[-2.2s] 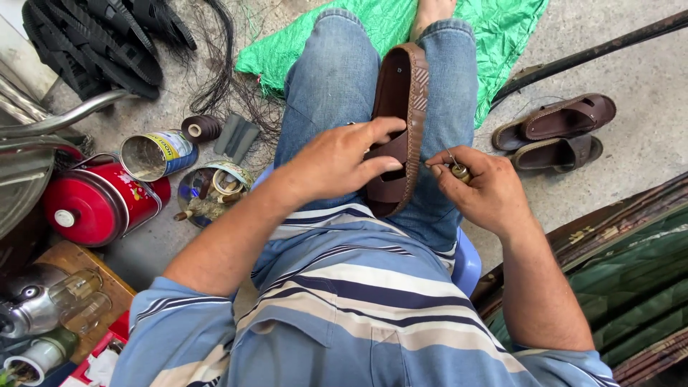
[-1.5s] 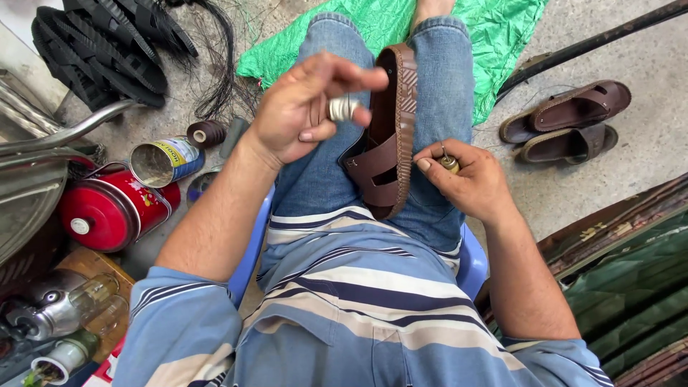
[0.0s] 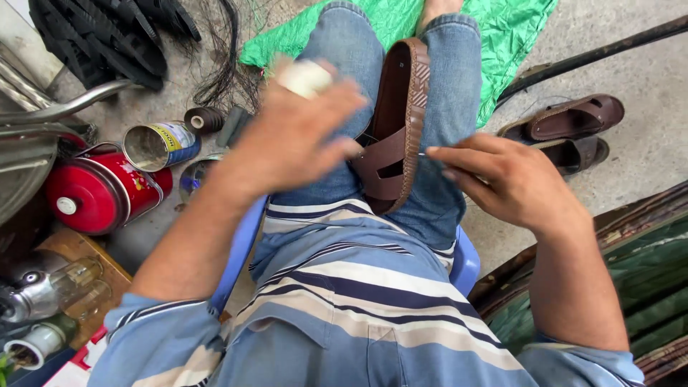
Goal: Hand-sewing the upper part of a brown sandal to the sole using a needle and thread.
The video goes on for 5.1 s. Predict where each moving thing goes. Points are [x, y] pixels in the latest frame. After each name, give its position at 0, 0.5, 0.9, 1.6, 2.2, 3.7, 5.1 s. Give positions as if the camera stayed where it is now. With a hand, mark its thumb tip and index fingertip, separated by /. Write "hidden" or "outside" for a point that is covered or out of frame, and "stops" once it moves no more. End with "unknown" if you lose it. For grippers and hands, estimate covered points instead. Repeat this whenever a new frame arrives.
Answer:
brass-handled stitching awl: [439, 158] [429, 154] hidden hidden hidden [455, 169] [453, 154]
left hand: [357, 147]/[364, 102] [400, 177]/[398, 120] [409, 176]/[404, 114] [409, 170]/[410, 113] [357, 148]/[363, 147] [404, 160]/[407, 150] [332, 64]/[347, 91]
right hand: [449, 175]/[430, 150] [449, 161]/[416, 146] [437, 174]/[418, 146] [418, 159]/[416, 150] [424, 158]/[415, 148] [420, 168]/[418, 161] [420, 150]/[426, 145]

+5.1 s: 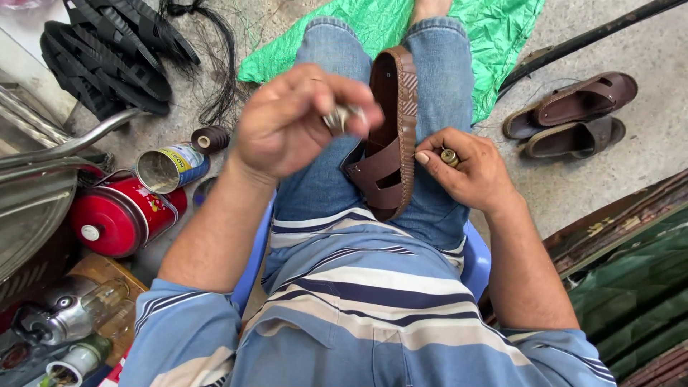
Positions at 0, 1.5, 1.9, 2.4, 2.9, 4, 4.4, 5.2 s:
brass-handled stitching awl: [448, 156] hidden hidden hidden hidden [435, 163] [439, 160] [446, 152]
left hand: [310, 88]/[327, 111] [389, 172]/[378, 149] [406, 177]/[394, 165] [361, 146]/[369, 140] [373, 164]/[400, 145] [399, 174]/[400, 168] [370, 172]/[385, 150] [370, 142]/[393, 122]
right hand: [415, 155]/[420, 150] [442, 169]/[408, 150] [424, 171]/[415, 163] [418, 171]/[406, 158] [415, 177]/[409, 160] [425, 173]/[435, 164] unknown

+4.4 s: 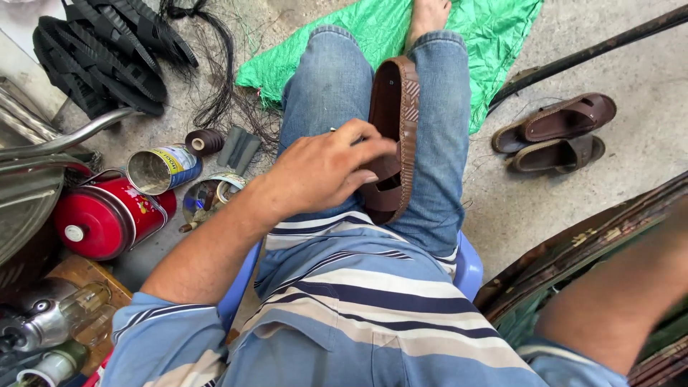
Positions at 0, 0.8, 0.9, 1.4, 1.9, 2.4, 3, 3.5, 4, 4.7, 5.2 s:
brown slide sandal with patterned sole: [392, 140] [395, 144] [395, 143] [393, 142] [395, 140] [394, 136] [392, 132] [391, 134] [393, 137] [405, 147] [414, 150]
brass-handled stitching awl: [438, 166] [446, 158] [449, 162] [454, 185] [423, 164] hidden hidden hidden hidden hidden [474, 193]
left hand: [373, 175]/[388, 154] [374, 146]/[396, 128] [376, 158]/[393, 138] [347, 137]/[365, 125] [386, 186]/[394, 139] [405, 183]/[394, 175] [401, 192]/[412, 170] [343, 161]/[343, 158] [379, 153]/[385, 130] [382, 160]/[423, 155] [407, 183]/[428, 158]

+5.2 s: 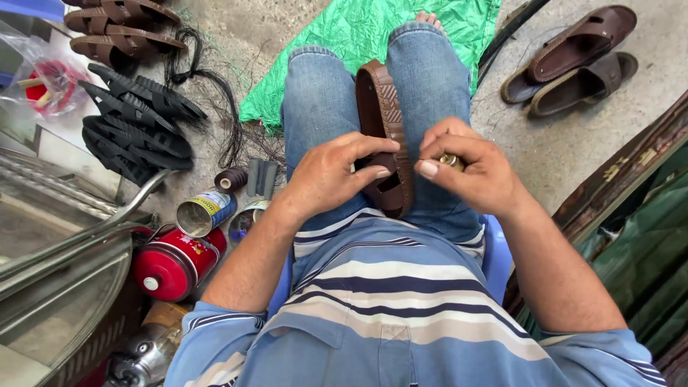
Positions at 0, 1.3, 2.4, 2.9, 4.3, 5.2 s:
brass-handled stitching awl: [450, 161] [461, 153] [462, 145] [461, 145] hidden hidden
left hand: [386, 170]/[398, 141] [385, 166]/[398, 140] [270, 125]/[296, 140] [377, 147]/[384, 131] [382, 170]/[382, 161] [373, 161]/[384, 151]
right hand: [412, 178]/[412, 168] [431, 175]/[431, 168] [427, 150]/[426, 143] [425, 145]/[426, 141] [430, 165]/[403, 149] [411, 172]/[400, 155]

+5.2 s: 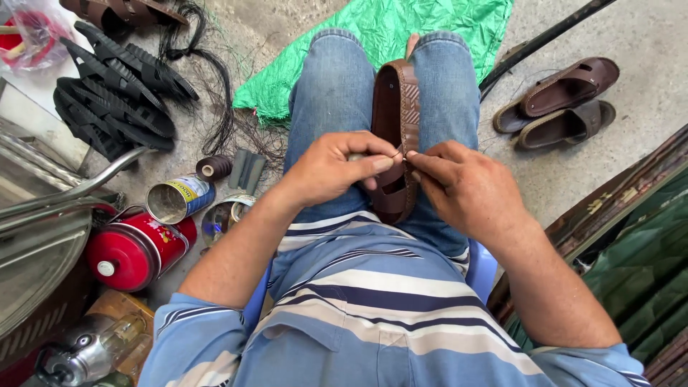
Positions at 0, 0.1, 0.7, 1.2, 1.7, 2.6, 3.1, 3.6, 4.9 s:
brass-handled stitching awl: hidden hidden hidden hidden [449, 165] [441, 165] [457, 160] [462, 198] hidden
left hand: [385, 159]/[397, 151] [380, 154]/[394, 140] [377, 156]/[411, 123] [418, 183]/[427, 152] [401, 177]/[404, 171] [361, 159]/[358, 161] [374, 160]/[389, 135] [322, 127]/[328, 139] [413, 177]/[413, 166]
right hand: [419, 177]/[410, 158] [418, 176]/[410, 160] [434, 189]/[414, 160] [475, 181]/[445, 148] [429, 164]/[438, 164] [421, 165]/[417, 154] [419, 158]/[419, 151] [442, 206]/[435, 183] [439, 169]/[422, 156]

